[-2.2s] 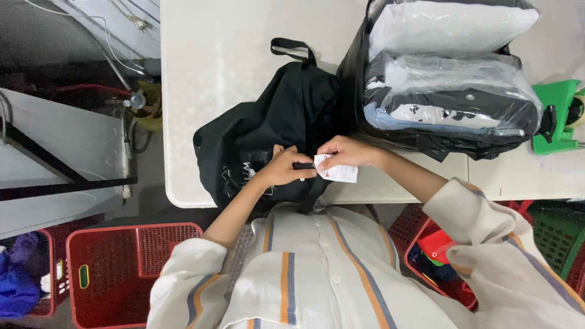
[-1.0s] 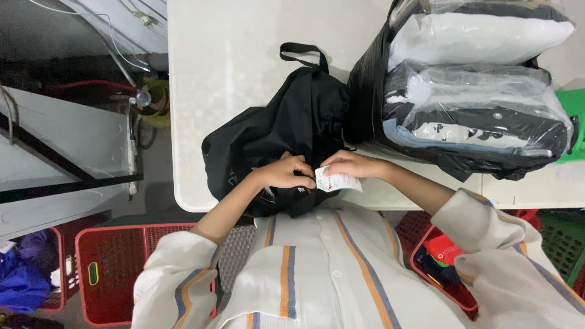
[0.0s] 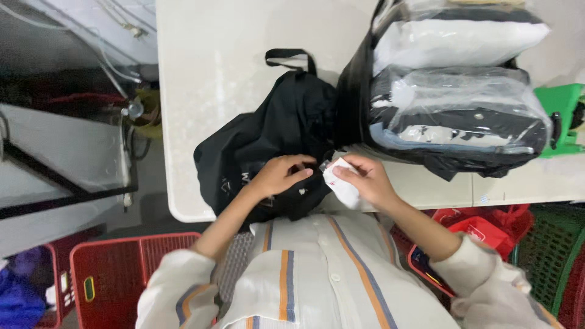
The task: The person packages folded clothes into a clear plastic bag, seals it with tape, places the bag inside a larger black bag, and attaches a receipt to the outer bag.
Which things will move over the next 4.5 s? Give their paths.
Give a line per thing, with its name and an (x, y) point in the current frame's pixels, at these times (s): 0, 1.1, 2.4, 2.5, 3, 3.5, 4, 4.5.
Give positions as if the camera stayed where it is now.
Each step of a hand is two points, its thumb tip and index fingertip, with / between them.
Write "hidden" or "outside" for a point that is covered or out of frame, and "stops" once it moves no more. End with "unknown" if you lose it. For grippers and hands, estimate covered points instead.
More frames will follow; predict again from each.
white paper receipt: (342, 182) (573, 202) (534, 185) (536, 184) (554, 178) (561, 180) (576, 190) (567, 191)
left hand: (312, 173)/(314, 169) (571, 200)/(583, 188) (542, 170)/(533, 164) (547, 171)/(536, 164) (557, 169)/(553, 156) (566, 168)/(570, 165) (578, 178)/(582, 162) (572, 181)/(576, 164)
right hand: (333, 175)/(332, 174) (569, 203)/(571, 203) outside outside (572, 159)/(582, 174) (570, 179)/(584, 184) outside (582, 186)/outside

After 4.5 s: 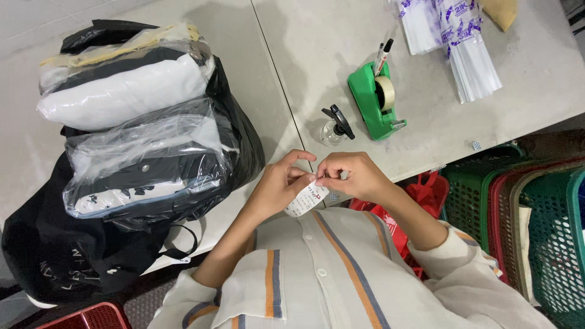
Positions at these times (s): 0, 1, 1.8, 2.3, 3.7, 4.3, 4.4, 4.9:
white paper receipt: (306, 197) (312, 199) (319, 159) (321, 154) (313, 144) (275, 180) (254, 187) (140, 216)
strip of clear tape: hidden hidden hidden (393, 134) (288, 127) (227, 193) (197, 198) (93, 219)
left hand: (310, 185)/(315, 165) (322, 200)/(328, 156) (314, 181)/(291, 134) (317, 176)/(290, 131) (316, 176)/(288, 152) (240, 210)/(203, 241) (208, 218)/(160, 251) (28, 276)/(115, 195)
right hand: (320, 187)/(342, 188) (325, 163)/(345, 166) (401, 120)/(398, 119) (400, 139)/(402, 149) (326, 169)/(342, 180) (297, 193)/(338, 196) (278, 196)/(323, 196) (158, 228)/(205, 220)

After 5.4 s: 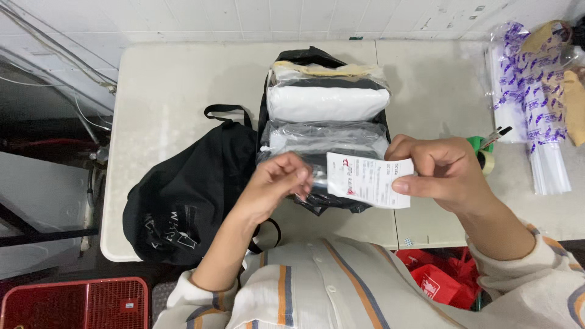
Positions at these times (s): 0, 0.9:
white paper receipt: (368, 180) (328, 148)
strip of clear tape: (319, 174) (295, 149)
left hand: (307, 178)/(306, 180) (285, 151)/(278, 158)
right hand: (394, 189)/(437, 184) (354, 154)/(370, 157)

